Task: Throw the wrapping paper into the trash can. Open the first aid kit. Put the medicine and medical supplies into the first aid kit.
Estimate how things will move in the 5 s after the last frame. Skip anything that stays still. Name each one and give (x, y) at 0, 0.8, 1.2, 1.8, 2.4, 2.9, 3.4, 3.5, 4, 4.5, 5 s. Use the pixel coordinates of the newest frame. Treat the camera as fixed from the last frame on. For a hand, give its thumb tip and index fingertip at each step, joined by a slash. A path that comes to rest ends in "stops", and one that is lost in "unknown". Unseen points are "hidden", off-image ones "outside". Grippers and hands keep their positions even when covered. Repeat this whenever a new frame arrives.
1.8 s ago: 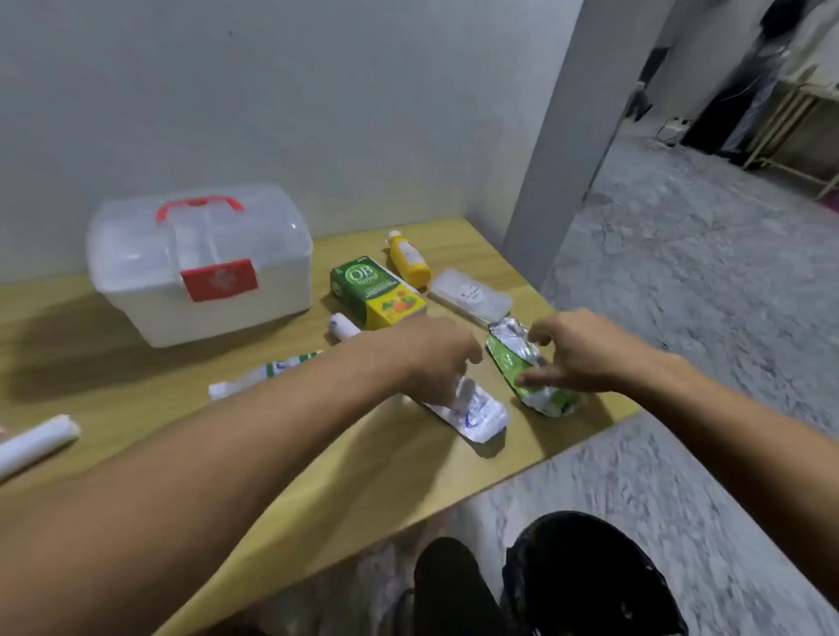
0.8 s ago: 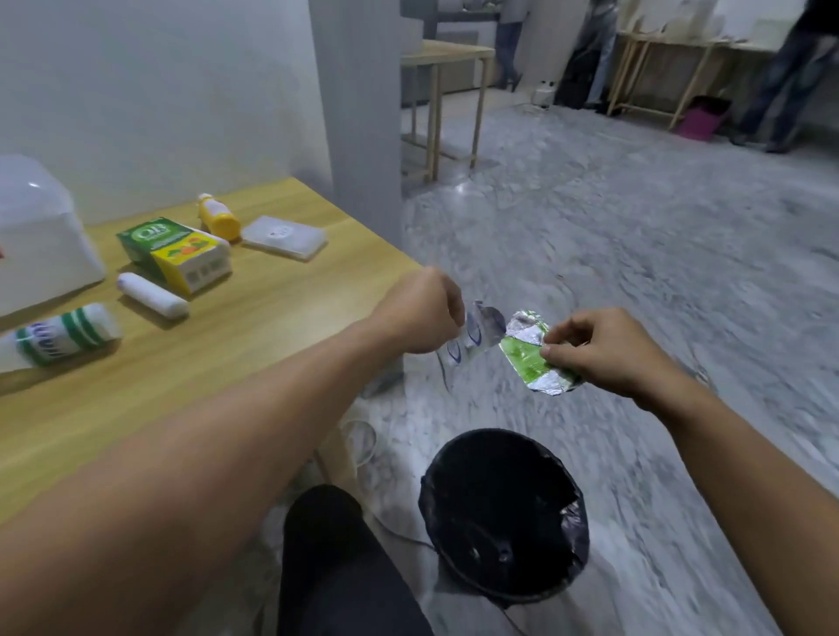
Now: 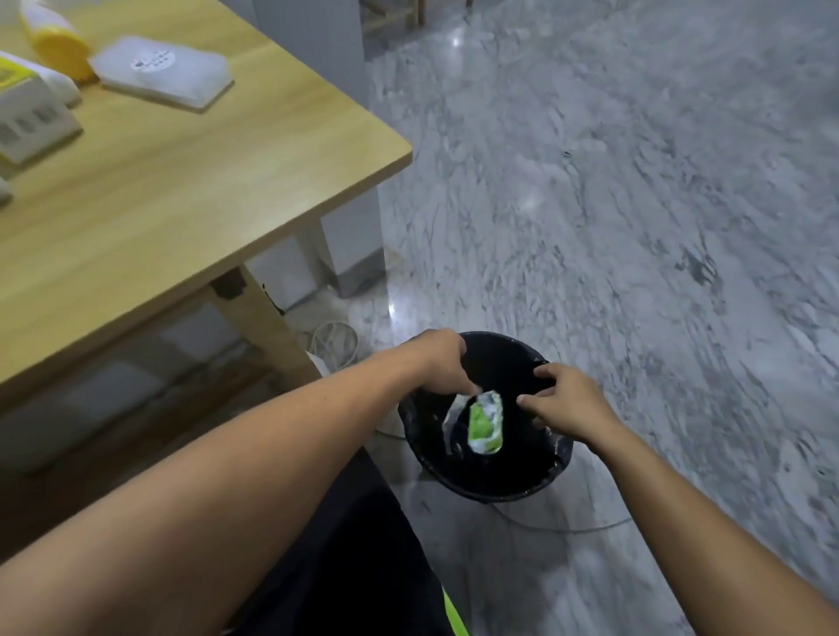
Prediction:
green and yellow medicine box: (26, 115) (26, 115) (26, 115) (26, 115) (26, 115) (26, 115) (26, 115) (26, 115) (26, 115) outside outside
left hand: (476, 386)/(461, 355) (262, 132)/(256, 90) outside outside outside outside outside outside outside outside outside
right hand: (516, 399)/(533, 372) (331, 140)/(358, 102) outside outside outside outside outside outside outside outside outside

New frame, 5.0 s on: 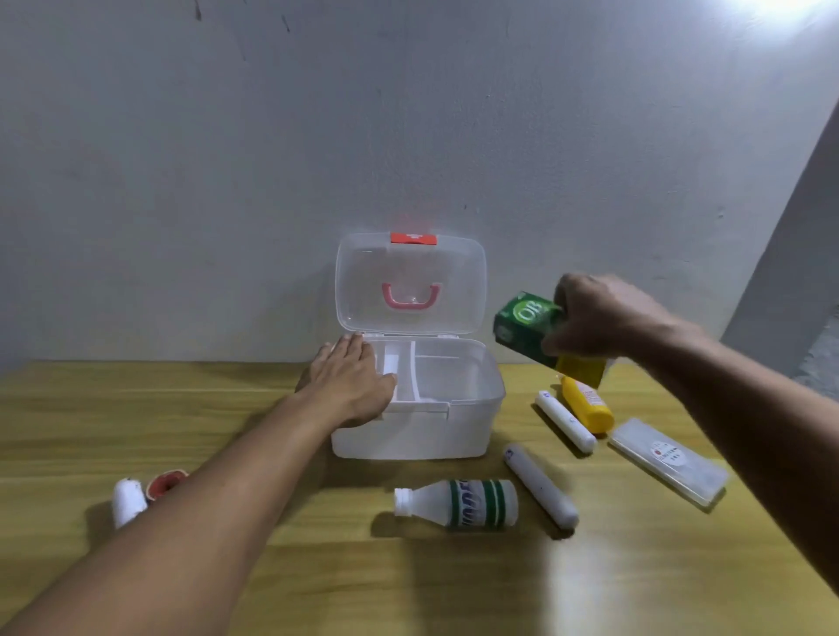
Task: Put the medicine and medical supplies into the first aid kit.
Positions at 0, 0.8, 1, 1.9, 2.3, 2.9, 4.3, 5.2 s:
translucent first aid kit with red latch: (416, 371) (416, 371) (416, 371) (436, 400) (428, 386) stops
green and yellow medicine box: (551, 337) (434, 382) (434, 386) (456, 403) stops
flat clear plastic case: (667, 460) (667, 460) (667, 460) (667, 460) (667, 447) (667, 436) (447, 387) hidden
left hand: (391, 368)/(366, 333) (381, 368)/(370, 335) (379, 370)/(367, 337) (421, 360)/(404, 336) (450, 371)/(415, 345) (429, 366)/(417, 347) stops
right hand: (543, 344)/(558, 308) (424, 394)/(432, 358) (445, 379)/(455, 377) (528, 424)/(519, 397) (509, 421)/(507, 407) (658, 459)/(666, 417) (448, 402)/(453, 371) (543, 460)/(551, 459)

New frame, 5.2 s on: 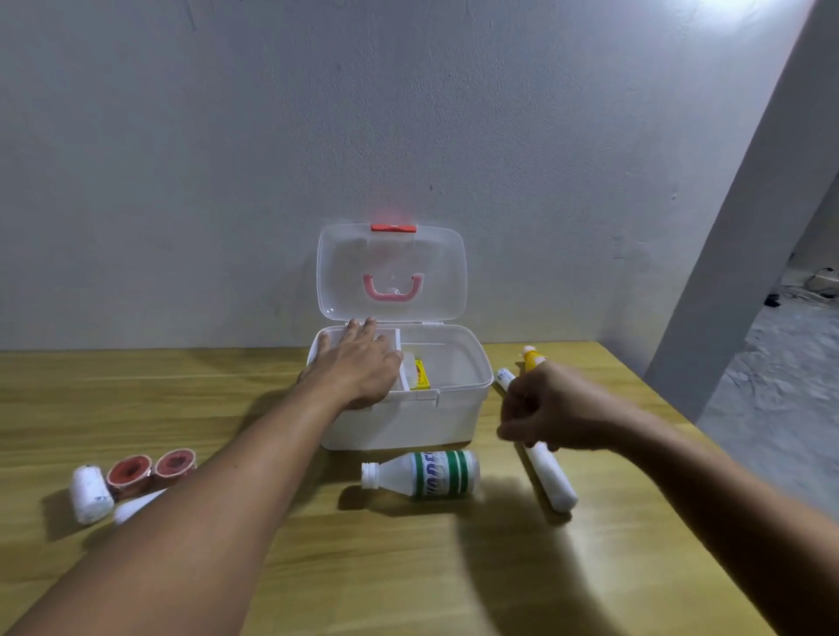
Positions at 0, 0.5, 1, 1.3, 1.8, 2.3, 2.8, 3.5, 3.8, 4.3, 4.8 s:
white bottle with green stripes: (422, 475) (439, 419) (424, 350) (418, 368) stops
yellow bottle with white cap: (532, 358) (532, 358) (540, 369) (542, 373) (546, 377) (537, 330) (455, 350) (449, 368) stops
long white gauze roll: (552, 475) (552, 475) (552, 475) (552, 475) (552, 475) (552, 475) (552, 475) (552, 475) (552, 475) (536, 426) (519, 415)
long white gauze roll: (506, 380) (506, 380) (506, 380) (506, 380) (506, 380) (506, 380) (506, 380) (506, 380) (506, 380) (506, 380) (536, 408)
right hand: (503, 431)/(511, 429) (462, 442)/(431, 391) (409, 379)/(417, 350) (416, 380)/(419, 373) (540, 353)/(540, 355) (532, 331)/(544, 334) (453, 367)/(446, 319) (441, 385)/(440, 347) (502, 337)/(486, 323) (513, 416)/(524, 392) (496, 394)/(498, 393)

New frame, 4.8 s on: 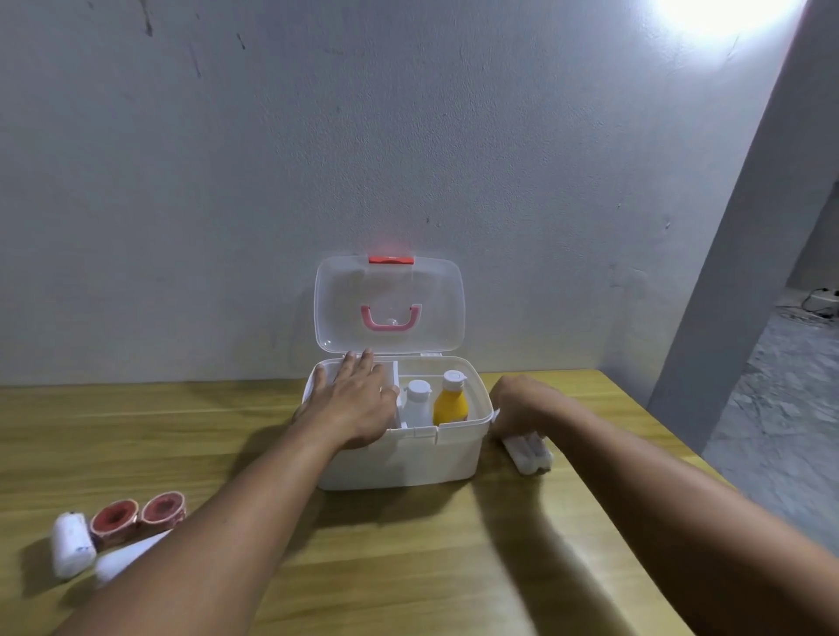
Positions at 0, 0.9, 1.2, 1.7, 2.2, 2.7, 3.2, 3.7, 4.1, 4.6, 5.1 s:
long white gauze roll: (520, 451) (459, 397) (448, 411) stops
long white gauze roll: (537, 449) (480, 393) (471, 408) stops
red tape roll: (115, 521) (115, 521) (115, 521) (115, 521) (115, 521) hidden hidden hidden (316, 394) hidden hidden
red tape roll: (164, 511) (164, 511) (164, 511) (164, 511) (164, 511) (164, 511) (208, 487) (229, 460) (333, 396) (348, 413) (348, 415)
left hand: (388, 382)/(381, 356) (388, 381)/(379, 357) (389, 381)/(380, 357) (343, 341)/(348, 324) (185, 491)/(185, 462) (150, 515)/(180, 469) (197, 490)/(214, 487) (228, 469)/(248, 460) (323, 399)/(344, 384) (332, 417)/(356, 374) (303, 416)/(336, 417)
right hand: (496, 427)/(499, 425) (440, 387)/(465, 371) (476, 373)/(468, 368) (426, 362)/(435, 352) (425, 363)/(433, 370) (429, 364)/(433, 373) (429, 362)/(432, 374) stops

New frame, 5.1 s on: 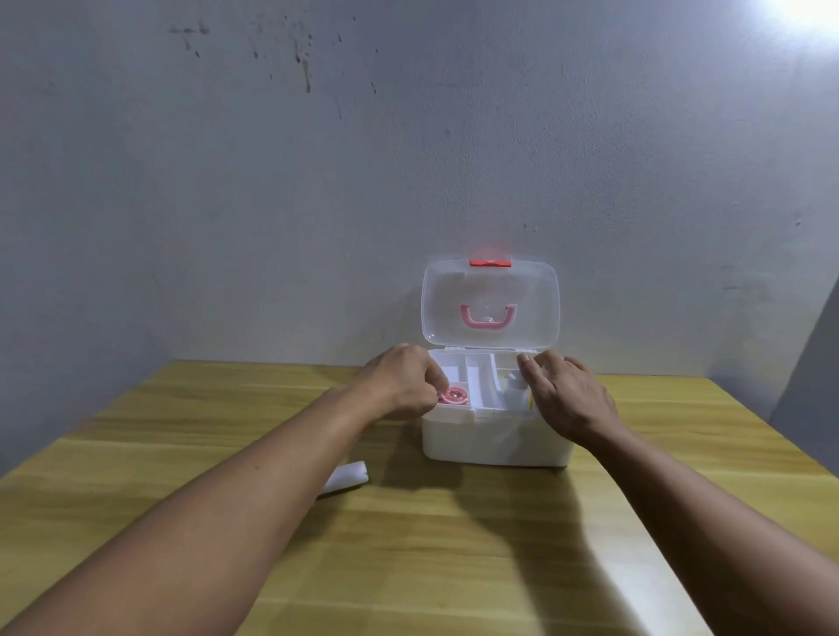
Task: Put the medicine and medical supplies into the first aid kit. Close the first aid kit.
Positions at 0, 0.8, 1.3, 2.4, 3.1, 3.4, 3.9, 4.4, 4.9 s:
translucent first aid kit with red latch: (494, 386) (494, 386) (494, 386) (494, 386) (491, 384) (493, 382) (498, 394) (494, 402) (497, 403)
long white gauze roll: (343, 477) (326, 486) (409, 355) (483, 383) (483, 383) (483, 383) (483, 383) hidden hidden
left hand: (419, 392)/(444, 397) (317, 507)/(314, 472) (398, 370)/(398, 357) (452, 370)/(459, 378) (435, 310)/(417, 294) (437, 300)/(425, 282) (434, 298)/(423, 297) (455, 390)/(449, 340) (486, 381)/(477, 351)
right hand: (525, 353)/(530, 373) (527, 354)/(533, 370) (526, 353)/(531, 368) (526, 355)/(532, 371) (525, 356)/(531, 373) (534, 321)/(546, 324) (517, 326)/(518, 283) (506, 436)/(508, 350) (546, 419)/(512, 390)

